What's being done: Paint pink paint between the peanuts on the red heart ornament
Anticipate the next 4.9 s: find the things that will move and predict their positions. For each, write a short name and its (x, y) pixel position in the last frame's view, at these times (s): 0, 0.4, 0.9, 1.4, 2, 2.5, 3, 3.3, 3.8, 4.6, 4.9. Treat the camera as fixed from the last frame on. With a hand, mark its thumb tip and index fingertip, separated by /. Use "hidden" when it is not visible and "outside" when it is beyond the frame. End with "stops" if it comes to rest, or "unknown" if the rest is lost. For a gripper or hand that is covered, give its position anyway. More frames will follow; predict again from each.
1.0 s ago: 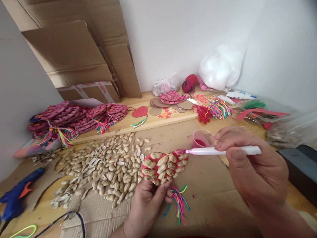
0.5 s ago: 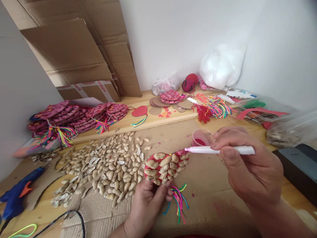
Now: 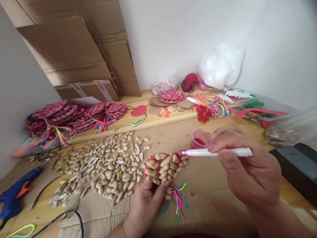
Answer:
red heart ornament with peanut shells and tassel: (165, 167) (166, 166) (167, 163) (168, 162) (166, 161) stops
white paint pen with pink tip: (217, 152) (217, 150) (201, 151) (194, 151) (197, 152) (195, 154) (193, 153) (193, 156) stops
left hand: (171, 179)/(170, 188) (172, 180)/(169, 188) (175, 182)/(172, 186) (174, 181)/(171, 182) (170, 179)/(168, 179) stops
right hand: (219, 149)/(215, 152) (219, 147)/(215, 150) (200, 152)/(198, 152) (194, 153)/(191, 152) (195, 152)/(193, 153) (193, 154)/(191, 153) (192, 153)/(190, 153) (190, 156)/(189, 156) stops

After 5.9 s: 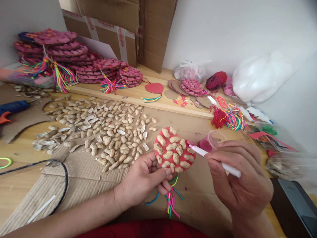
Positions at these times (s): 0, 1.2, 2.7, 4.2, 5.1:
white paint pen with pink tip: (214, 160) (218, 159) (225, 142) (229, 159) (221, 156)
right hand: (210, 159)/(210, 159) (214, 158)/(213, 158) (224, 137)/(224, 139) (227, 157)/(228, 155) (217, 155)/(218, 155)

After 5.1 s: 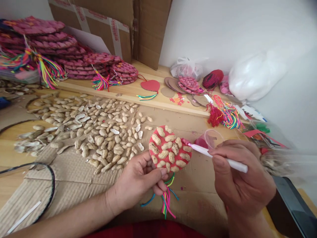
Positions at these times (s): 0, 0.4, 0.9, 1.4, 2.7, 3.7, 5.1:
white paint pen with pink tip: (217, 156) (218, 157) (219, 157) (216, 157) (217, 157) (222, 157) (223, 141)
right hand: (214, 155)/(215, 155) (212, 155)/(214, 155) (213, 154)/(215, 155) (212, 155)/(210, 156) (214, 157)/(211, 157) (219, 157)/(216, 158) (224, 136)/(223, 138)

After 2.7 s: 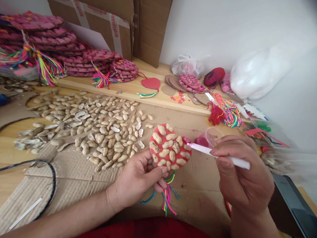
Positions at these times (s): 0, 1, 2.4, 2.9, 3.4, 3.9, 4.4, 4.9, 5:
white paint pen with pink tip: (218, 155) (223, 155) (224, 139) (226, 139) (223, 139) (224, 138) (256, 148) (216, 159) (214, 159)
right hand: (215, 155)/(212, 154) (220, 154)/(217, 156) (225, 134)/(224, 136) (225, 133)/(224, 136) (222, 134)/(222, 137) (221, 134)/(221, 135) (254, 144)/(253, 144) (209, 161)/(211, 157) (208, 160)/(209, 157)

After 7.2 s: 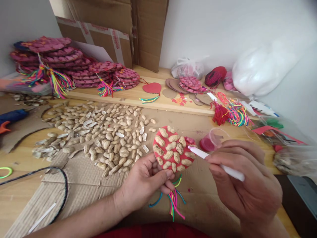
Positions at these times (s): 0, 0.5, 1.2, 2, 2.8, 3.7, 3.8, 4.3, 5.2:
left hand: (178, 171)/(172, 167) (177, 169)/(171, 167) (176, 168)/(170, 166) (174, 166)/(170, 164) (175, 167)/(170, 166) (175, 166)/(171, 166) stops
right hand: (210, 164)/(210, 164) (210, 163)/(210, 163) (208, 163)/(208, 163) (207, 163)/(208, 163) (213, 158)/(214, 158) (209, 161)/(211, 162) (211, 162)/(212, 162) (208, 162)/(209, 161) (206, 162)/(207, 161)

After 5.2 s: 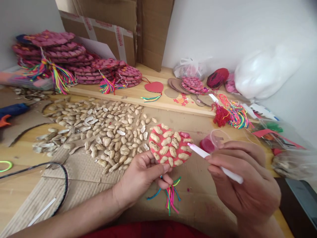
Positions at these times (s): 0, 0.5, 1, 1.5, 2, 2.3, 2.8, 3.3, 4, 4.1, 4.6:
white paint pen with pink tip: (214, 162) (212, 161) (216, 165) (213, 164) (216, 166) (217, 165) (219, 164) (228, 163) (223, 163) (218, 163) (226, 160)
right hand: (207, 162)/(209, 162) (206, 163)/(208, 162) (207, 164)/(209, 164) (205, 166)/(206, 163) (209, 165)/(209, 164) (210, 164)/(210, 164) (214, 163)/(216, 164) (220, 161)/(221, 163) (215, 162)/(215, 163) (214, 162)/(215, 164) (221, 160)/(222, 162)

